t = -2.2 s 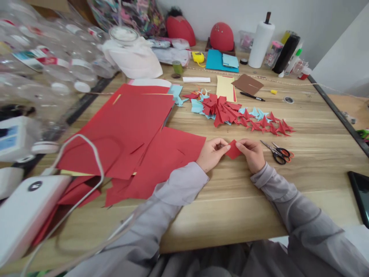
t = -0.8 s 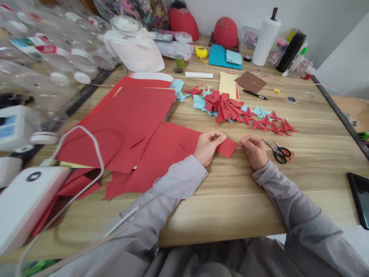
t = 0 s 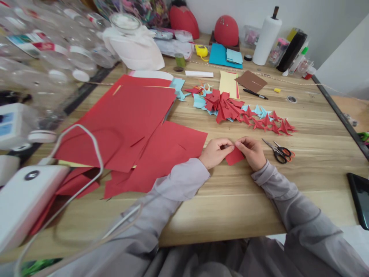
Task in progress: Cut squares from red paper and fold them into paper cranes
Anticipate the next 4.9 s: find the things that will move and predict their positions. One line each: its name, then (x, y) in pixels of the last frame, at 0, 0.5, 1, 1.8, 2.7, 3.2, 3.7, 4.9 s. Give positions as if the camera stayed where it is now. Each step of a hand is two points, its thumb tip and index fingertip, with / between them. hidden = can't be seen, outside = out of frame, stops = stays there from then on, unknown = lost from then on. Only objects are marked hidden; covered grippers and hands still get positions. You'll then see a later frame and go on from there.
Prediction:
small folded red paper: (235, 156) (234, 158) (239, 149) (235, 140) (234, 136) (235, 138) (235, 138) (229, 134)
left hand: (236, 147)/(233, 152) (235, 148)/(232, 157) (232, 145)/(232, 153) (234, 140)/(226, 135) (235, 142)/(227, 129) (236, 145)/(234, 135) (231, 135)/(232, 133) (229, 140)/(233, 139)
right hand: (234, 142)/(236, 147) (235, 142)/(238, 148) (243, 136)/(243, 142) (241, 137)/(240, 141) (241, 140)/(240, 140) (240, 145)/(236, 139) (238, 146)/(238, 136) (232, 148)/(235, 149)

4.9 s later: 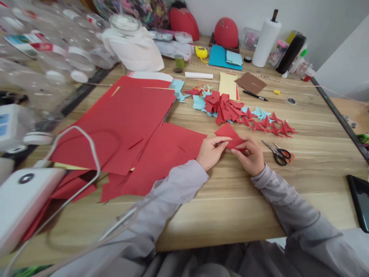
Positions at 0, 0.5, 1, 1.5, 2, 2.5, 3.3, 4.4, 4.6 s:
small folded red paper: (229, 135) (231, 134) (232, 134) (234, 134) stops
left hand: (229, 142)/(233, 141) (236, 147)/(235, 139) (235, 143)/(232, 144) (235, 141)/(227, 141) (233, 140)/(223, 138) (233, 144)/(232, 141) (235, 143)/(230, 140) (234, 143)/(230, 141) (235, 144)/(227, 142)
right hand: (232, 150)/(235, 151) (238, 142)/(242, 145) (234, 146)/(241, 145) (235, 145)/(239, 145) (236, 144)/(238, 146) stops

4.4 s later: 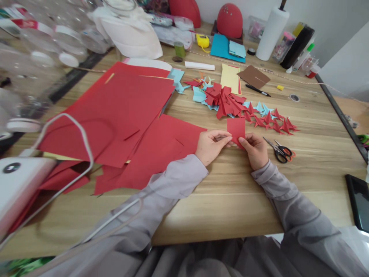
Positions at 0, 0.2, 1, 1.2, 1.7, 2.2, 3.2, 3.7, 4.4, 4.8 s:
small folded red paper: (236, 129) (237, 129) (236, 130) (238, 130) (235, 130) (233, 131) (233, 127) (230, 124) (233, 127) (233, 129)
left hand: (236, 138)/(231, 136) (236, 140)/(228, 137) (233, 136)/(223, 135) (226, 134)/(222, 134) (237, 141)/(237, 141) (237, 140)/(235, 140) (235, 138)/(235, 138) (234, 136)/(233, 136) (236, 140)/(233, 137) (239, 139)/(221, 132)

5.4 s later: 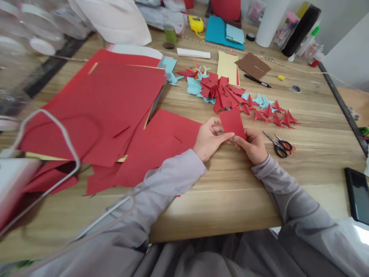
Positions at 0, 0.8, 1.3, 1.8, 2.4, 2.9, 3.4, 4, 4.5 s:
small folded red paper: (232, 122) (217, 112) (226, 118) (224, 127) (228, 126) (227, 126) (228, 119) (243, 133) (241, 132)
left hand: (237, 134)/(225, 125) (224, 123)/(210, 117) (232, 130)/(221, 121) (236, 141)/(229, 135) (234, 141)/(224, 132) (232, 140)/(219, 132) (227, 128)/(223, 120) (237, 136)/(232, 136) (235, 131)/(231, 133)
right hand: (233, 136)/(237, 141) (242, 130)/(247, 138) (237, 134)/(240, 133) (232, 140)/(237, 145) (237, 139)/(241, 143) (237, 139)/(249, 144) (241, 131)/(246, 140) (236, 136)/(236, 133) (240, 133)/(239, 131)

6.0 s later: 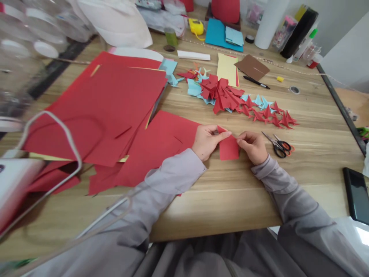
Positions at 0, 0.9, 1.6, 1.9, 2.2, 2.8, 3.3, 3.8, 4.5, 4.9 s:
small folded red paper: (229, 146) (236, 150) (236, 150) (240, 148) (244, 142) (242, 140) (239, 145) (237, 146) (234, 152) (233, 141)
left hand: (234, 133)/(228, 133) (236, 139)/(234, 139) (232, 142)/(223, 150) (231, 142)/(229, 149) (225, 138)/(227, 143) (235, 139)/(230, 136) (233, 133)/(228, 139) (233, 132)/(230, 132) (232, 133)/(226, 142) (224, 123)/(224, 130)
right hand: (234, 140)/(238, 144) (234, 140)/(236, 142) (233, 139)/(235, 143) (237, 137)/(240, 140) (244, 131)/(247, 134) (245, 129)/(246, 133) (239, 134)/(239, 136) (238, 135)/(237, 138) (232, 141)/(233, 145) (240, 133)/(241, 137)

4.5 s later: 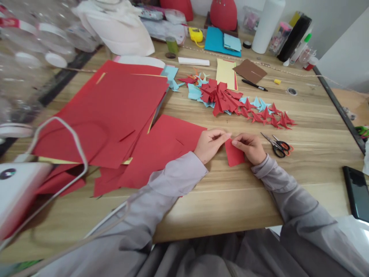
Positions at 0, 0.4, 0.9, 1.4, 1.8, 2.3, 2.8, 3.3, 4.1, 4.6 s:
small folded red paper: (234, 153) (233, 142) (233, 132) (234, 128) (236, 129) (235, 129) (236, 129) (237, 130) (235, 130) (233, 131)
left hand: (231, 134)/(226, 143) (224, 125)/(224, 132) (230, 129)/(225, 134) (233, 134)/(224, 132) (235, 137)/(227, 136) (237, 139)/(234, 145) (237, 136)/(233, 145) (232, 131)/(229, 139) (239, 138)/(233, 144) (235, 139)/(233, 147)
right hand: (231, 142)/(233, 146) (239, 134)/(241, 138) (241, 137)/(235, 133) (234, 140)/(232, 138) (240, 132)/(242, 135) (238, 133)/(244, 132) (236, 134)/(239, 134) (239, 132)/(241, 134) (237, 134)/(240, 135) (234, 137)/(238, 136)

